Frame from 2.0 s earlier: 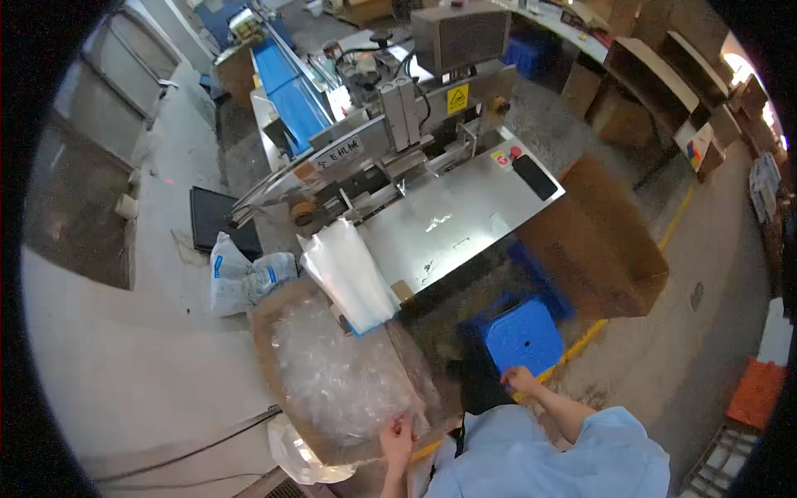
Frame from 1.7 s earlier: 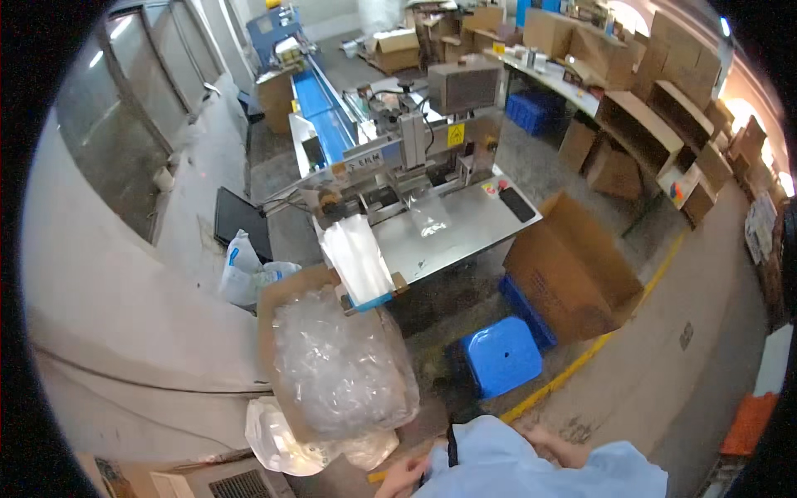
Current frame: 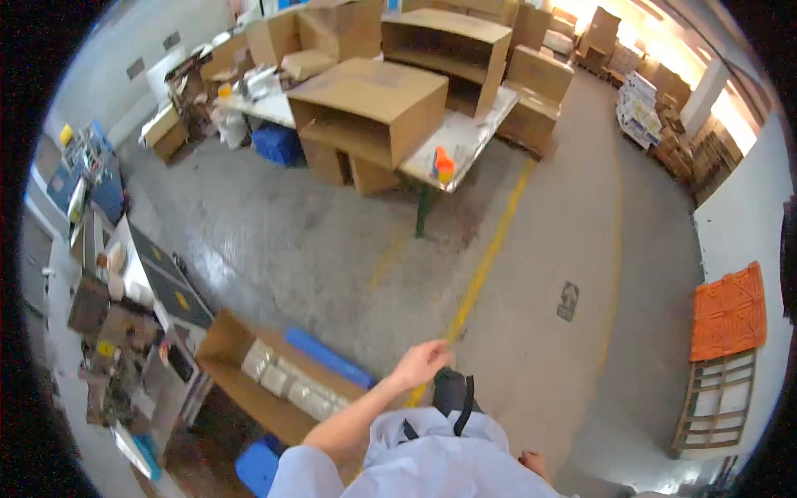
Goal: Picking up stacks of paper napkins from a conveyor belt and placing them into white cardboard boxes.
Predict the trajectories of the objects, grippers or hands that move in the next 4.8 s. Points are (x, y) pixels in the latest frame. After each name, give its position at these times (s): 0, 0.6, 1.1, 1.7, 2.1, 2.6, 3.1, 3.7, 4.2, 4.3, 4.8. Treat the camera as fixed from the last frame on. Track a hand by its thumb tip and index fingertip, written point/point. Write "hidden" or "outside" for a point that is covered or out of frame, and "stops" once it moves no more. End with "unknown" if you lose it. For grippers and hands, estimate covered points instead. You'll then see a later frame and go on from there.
left hand: (450, 361)/(447, 352) (343, 199)/(362, 201) (242, 159)/(252, 160) (198, 163)/(200, 165) (172, 159)/(173, 164) (150, 151)/(152, 155) (129, 167)/(130, 170) (88, 186)/(89, 188) (76, 213)/(77, 214) stops
right hand: (526, 451)/(524, 457) (359, 191)/(357, 186) (288, 161)/(289, 163) (221, 143)/(222, 145) (239, 151)/(240, 153) (192, 151)/(196, 153) (159, 151)/(162, 152) (143, 167)/(146, 166) (99, 179)/(99, 180) (90, 184)/(89, 186) (83, 193)/(79, 199)

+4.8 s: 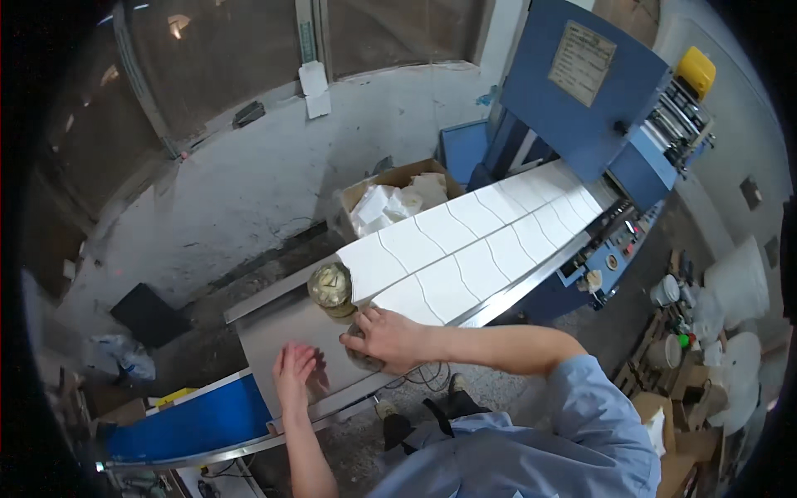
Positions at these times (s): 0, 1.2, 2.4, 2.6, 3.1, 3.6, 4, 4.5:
tape-wrapped cylindrical weight: (364, 345) (446, 388) (535, 337) (527, 340) (464, 349) (491, 349) (536, 330) (503, 326)
white napkin stack: (401, 303) (364, 336) (311, 363) stops
white napkin stack: (442, 289) (442, 289) (426, 291) (420, 294) (376, 329) (342, 347) stops
white napkin stack: (479, 270) (479, 270) (479, 270) (479, 270) (479, 270) (467, 279) (480, 262) (423, 306)
left hand: (294, 345)/(300, 341) (349, 359)/(341, 337) (451, 302)/(410, 289) (440, 307)/(404, 293) (370, 340)/(357, 313) (435, 298)/(417, 299) (479, 281)/(439, 265) (403, 332)/(378, 310)
right hand: (391, 359)/(352, 336) (470, 380)/(434, 349) (556, 331)/(522, 311) (547, 333)/(509, 315) (479, 334)/(449, 326) (510, 337)/(472, 323) (550, 323)/(515, 307) (520, 313)/(484, 300)

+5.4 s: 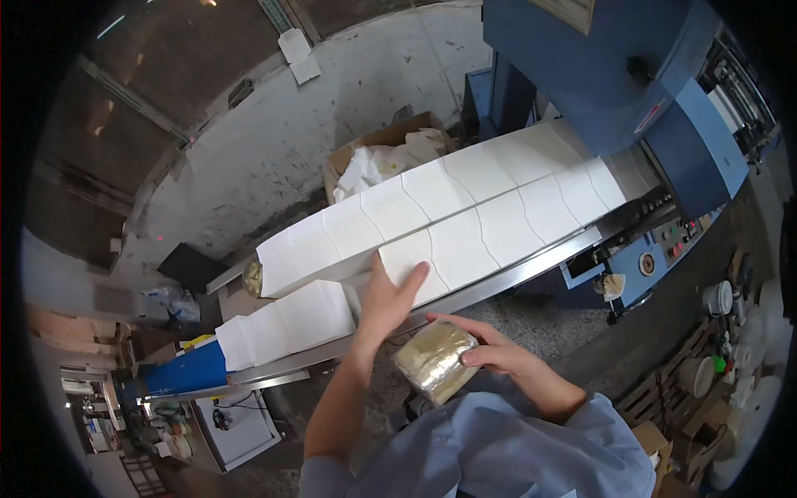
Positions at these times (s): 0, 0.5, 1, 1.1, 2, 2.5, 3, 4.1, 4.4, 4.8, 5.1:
tape-wrapped cylindrical weight: (436, 361) (438, 352) (440, 350) (440, 350) (442, 346) (431, 336) (375, 294) hidden hidden hidden hidden
white printed napkin stack: (411, 263) (414, 258) (412, 257) (411, 258) (411, 257) (355, 301) (271, 347) (362, 282) (371, 280) (337, 301) (300, 328)
left hand: (422, 271)/(387, 254) (430, 273)/(389, 249) (431, 272)/(390, 247) (430, 273)/(390, 248) (428, 269)/(392, 243) (340, 332)/(326, 295) (279, 379)/(262, 345) (396, 346)/(335, 290) (396, 338)/(361, 280) (360, 337)/(353, 284) (367, 349)/(338, 305)

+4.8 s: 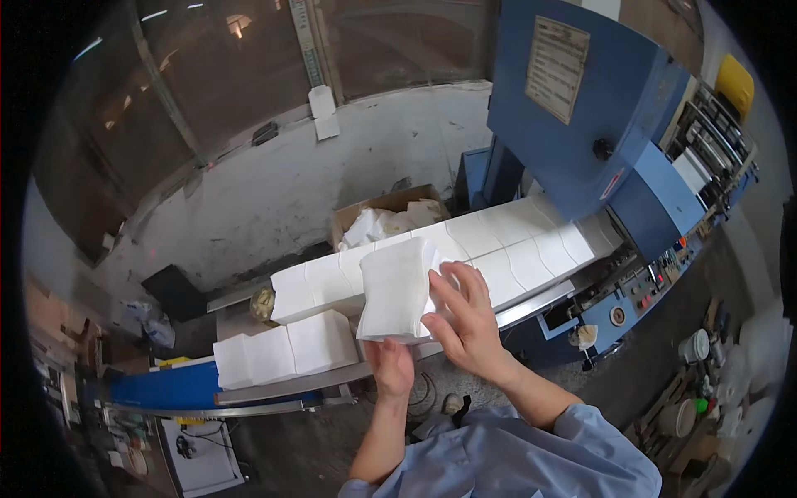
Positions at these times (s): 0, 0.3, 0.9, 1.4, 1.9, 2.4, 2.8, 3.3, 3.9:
white printed napkin stack: (397, 290) (368, 304) (336, 332) (331, 394) (362, 428) (373, 438) (375, 445) (341, 464) (306, 458)
left hand: (391, 341)/(383, 303) (391, 355)/(365, 320) (325, 386)/(309, 348) (319, 397)/(314, 350) (349, 411)/(358, 387) (345, 408)/(368, 395) (353, 420)/(363, 399) (321, 441)/(344, 419) (288, 455)/(308, 435)
right hand: (440, 316)/(443, 274) (418, 345)/(409, 296) (434, 347)/(377, 314) (390, 396)/(355, 370) (406, 445)/(392, 397) (425, 451)/(415, 425) (427, 456)/(417, 432) (383, 455)/(375, 448) (306, 457)/(314, 442)

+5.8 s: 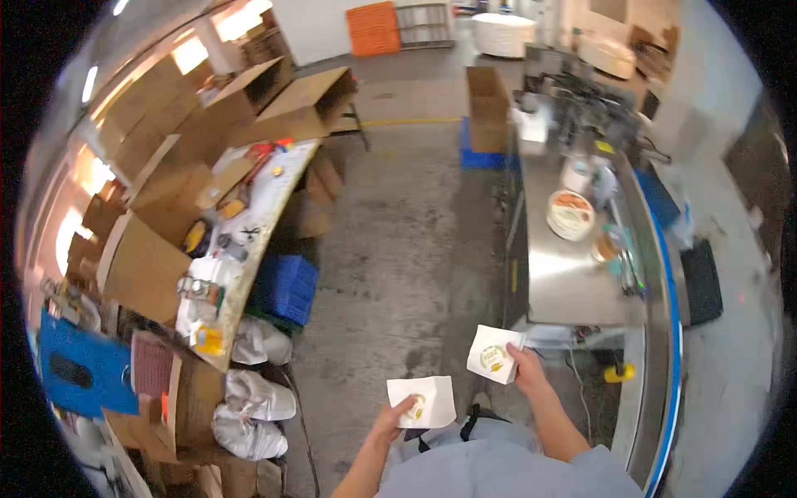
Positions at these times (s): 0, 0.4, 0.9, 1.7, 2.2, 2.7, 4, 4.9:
white printed napkin stack: (420, 402) (369, 349) (306, 310) (280, 256) (358, 236) (479, 269) hidden hidden
thin printed napkin stack: (494, 354) (430, 300) (330, 219) (257, 215) (257, 215) (257, 215) hidden hidden
left hand: (413, 407)/(414, 403) (364, 349)/(371, 350) (303, 309)/(310, 313) (268, 253)/(275, 261) (347, 227)/(350, 230) (468, 262)/(477, 249) (603, 342)/(609, 333) outside
right hand: (509, 357)/(501, 356) (427, 284)/(427, 289) (317, 200)/(319, 205) (290, 229)/(286, 245) (357, 225)/(368, 221) (494, 269)/(510, 260) outside unknown

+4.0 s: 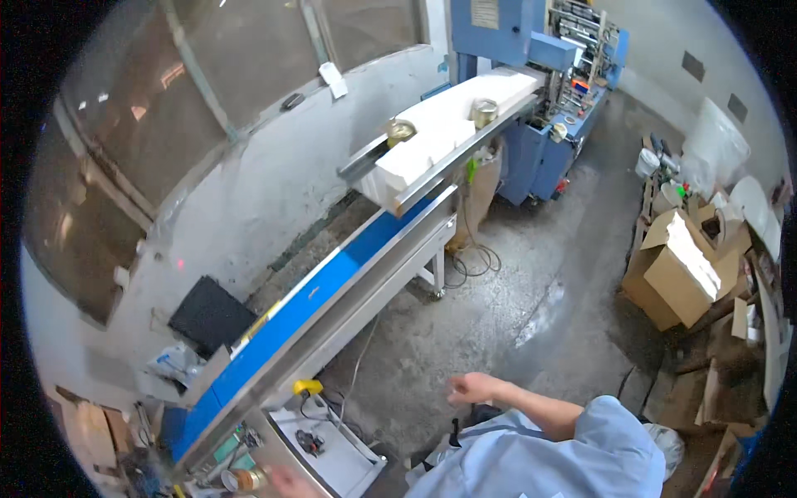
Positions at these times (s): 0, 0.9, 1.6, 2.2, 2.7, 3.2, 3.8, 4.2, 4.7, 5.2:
white napkin stack: (396, 173) (396, 173) (372, 194) (270, 303) (193, 411) (180, 427) (152, 444) (152, 444) hidden hidden
white napkin stack: (420, 153) (420, 153) (403, 172) (404, 172) (404, 172) (404, 172) (404, 172) (404, 172) (404, 172) (376, 191)
white napkin stack: (443, 139) (443, 139) (428, 152) (427, 150) (427, 150) (427, 150) (427, 150) (427, 150) (427, 150) (405, 165)
left hand: (294, 462)/(285, 460) (362, 212)/(364, 230) (369, 220)/(367, 226) (318, 339)/(298, 331) (258, 444)/(259, 443) (338, 464)/(347, 466) (334, 458)/(336, 459) (331, 390)/(332, 387) (354, 238)/(364, 251) (364, 214)/(374, 220)
right hand: (456, 399)/(455, 381) (479, 159)/(480, 158) (433, 137)/(433, 134) (310, 286)/(292, 277) (234, 392)/(226, 381) (201, 422)/(206, 417) (219, 395)/(223, 398) (308, 310)/(312, 316) (448, 131)/(451, 130) (415, 151)/(416, 161)

